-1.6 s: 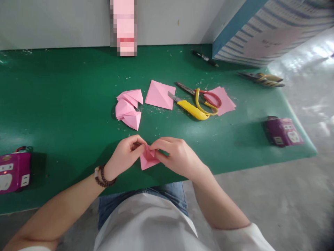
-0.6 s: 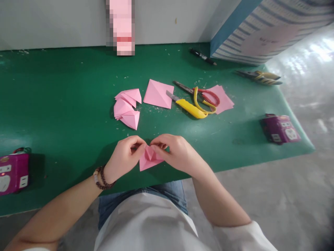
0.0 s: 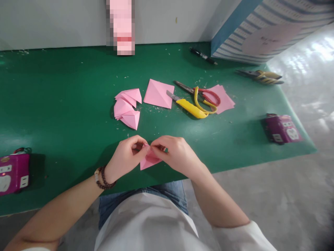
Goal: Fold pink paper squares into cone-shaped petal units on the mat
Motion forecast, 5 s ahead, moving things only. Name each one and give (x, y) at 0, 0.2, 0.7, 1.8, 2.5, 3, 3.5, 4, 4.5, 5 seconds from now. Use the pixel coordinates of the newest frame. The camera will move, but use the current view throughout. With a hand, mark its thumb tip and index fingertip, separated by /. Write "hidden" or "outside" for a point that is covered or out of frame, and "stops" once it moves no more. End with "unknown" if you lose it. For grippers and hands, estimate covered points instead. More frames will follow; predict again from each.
left hand: (147, 147)/(148, 148) (145, 150)/(146, 145) (145, 151)/(145, 141) (148, 153)/(146, 142) (148, 158)/(149, 142) (149, 152)/(148, 148) (148, 149)/(149, 150) (149, 149)/(150, 151) (146, 147)/(148, 148) (148, 148)/(149, 151)

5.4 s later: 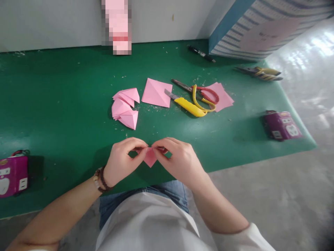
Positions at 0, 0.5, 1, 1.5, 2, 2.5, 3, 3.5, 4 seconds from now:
pink folded paper petal: (150, 156) (150, 154) (151, 153) (147, 150) (146, 147) (147, 154) (150, 163) (152, 161) (154, 151)
left hand: (145, 148)/(149, 150) (144, 149)/(147, 153) (145, 149)/(146, 152) (145, 145)/(140, 149) (145, 147)/(140, 149) (143, 150)/(144, 153) (140, 153)/(147, 157) (147, 154)/(148, 149) (152, 151)/(148, 154)
right hand: (157, 148)/(152, 150) (156, 149)/(151, 150) (157, 147)/(154, 147) (153, 147)/(152, 149) (153, 150)/(152, 147) (156, 152)/(154, 155) (163, 160)/(158, 150) (164, 160)/(158, 162) (164, 153)/(160, 145)

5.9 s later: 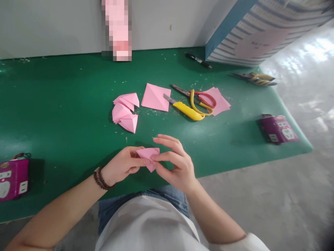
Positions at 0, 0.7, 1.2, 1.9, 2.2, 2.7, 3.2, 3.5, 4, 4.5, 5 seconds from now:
pink folded paper petal: (149, 157) (149, 162) (149, 162) (149, 154) (147, 153) (132, 133) (131, 124) stops
left hand: (152, 162)/(157, 151) (151, 161)/(153, 163) (151, 164)/(153, 164) (151, 158)/(151, 156) (149, 157)/(149, 155) (132, 130)/(129, 134) (118, 124)/(115, 130) (118, 124)/(114, 130) (129, 132)/(128, 137) (136, 142)/(137, 144) (139, 145)/(140, 138)
right hand: (155, 158)/(153, 161) (156, 162)/(154, 158) (156, 167)/(157, 163) (154, 159)/(152, 150) (152, 157)/(148, 151) (133, 140)/(127, 128) (135, 122)/(127, 118) (133, 121)/(126, 118) (161, 109)/(156, 105) (163, 105)/(157, 104) (174, 108)/(171, 111)

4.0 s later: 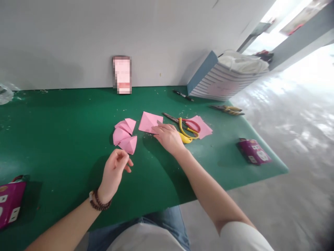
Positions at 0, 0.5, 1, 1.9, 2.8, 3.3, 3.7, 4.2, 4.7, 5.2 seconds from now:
pink paper square: (151, 123) (152, 122) (154, 125) (153, 174) (152, 172) (149, 171) (148, 170) (149, 170) (150, 172) (151, 173)
left hand: (129, 153)/(127, 158) (135, 163)/(135, 164) (137, 166)/(138, 159) (151, 198)/(152, 182) (145, 189)/(150, 182) (143, 181)/(147, 179) (143, 184)/(153, 175) (143, 182)/(153, 173) (143, 177)/(153, 168) (143, 177)/(150, 172)
right hand: (156, 133)/(152, 129) (158, 130)/(153, 129) (165, 134)/(163, 136) (161, 179)/(159, 178) (161, 170)/(158, 170) (157, 171)/(153, 171) (156, 172)/(152, 171) (156, 171)/(152, 170) (156, 170)/(153, 170) (152, 210)/(150, 200)

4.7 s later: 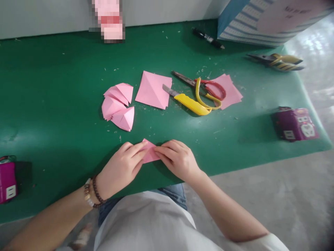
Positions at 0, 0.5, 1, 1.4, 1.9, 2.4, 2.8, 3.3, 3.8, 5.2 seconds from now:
pink paper square: (149, 152) (151, 153) (150, 153) (151, 153) (149, 152) (151, 151) (151, 152) (146, 152) (147, 155) (146, 160)
left hand: (141, 158)/(153, 148) (141, 158)/(150, 152) (140, 159)/(150, 151) (140, 159)/(151, 151) (134, 155)/(149, 152) (135, 155)/(148, 151) (133, 154)/(148, 151) (141, 158)/(150, 153) (132, 156)/(152, 152) (137, 169)/(144, 170)
right hand: (158, 150)/(153, 149) (151, 191)/(148, 184) (165, 177)/(167, 173) (186, 169)/(189, 167) (158, 157)/(156, 158) (137, 162)/(137, 165) (130, 164)/(131, 168) (148, 159)/(147, 161) (160, 158)/(163, 157) (163, 165)/(157, 167)

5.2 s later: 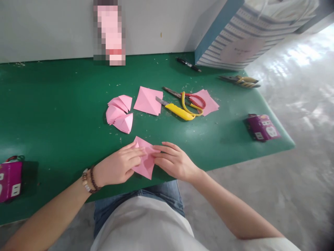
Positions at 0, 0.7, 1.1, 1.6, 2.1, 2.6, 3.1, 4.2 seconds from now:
pink paper square: (144, 158) (144, 149) stops
left hand: (136, 165)/(142, 166) (135, 155)/(146, 150) (135, 154)/(146, 148) (136, 154)/(146, 147) (136, 154)/(145, 149) (140, 154)/(147, 145) stops
right hand: (158, 161)/(153, 163) (153, 145)/(148, 146) (154, 145)/(149, 146) (153, 145)/(148, 145) (153, 145)/(148, 145) (153, 145)/(148, 145) (152, 174)/(145, 166) (173, 162)/(176, 158)

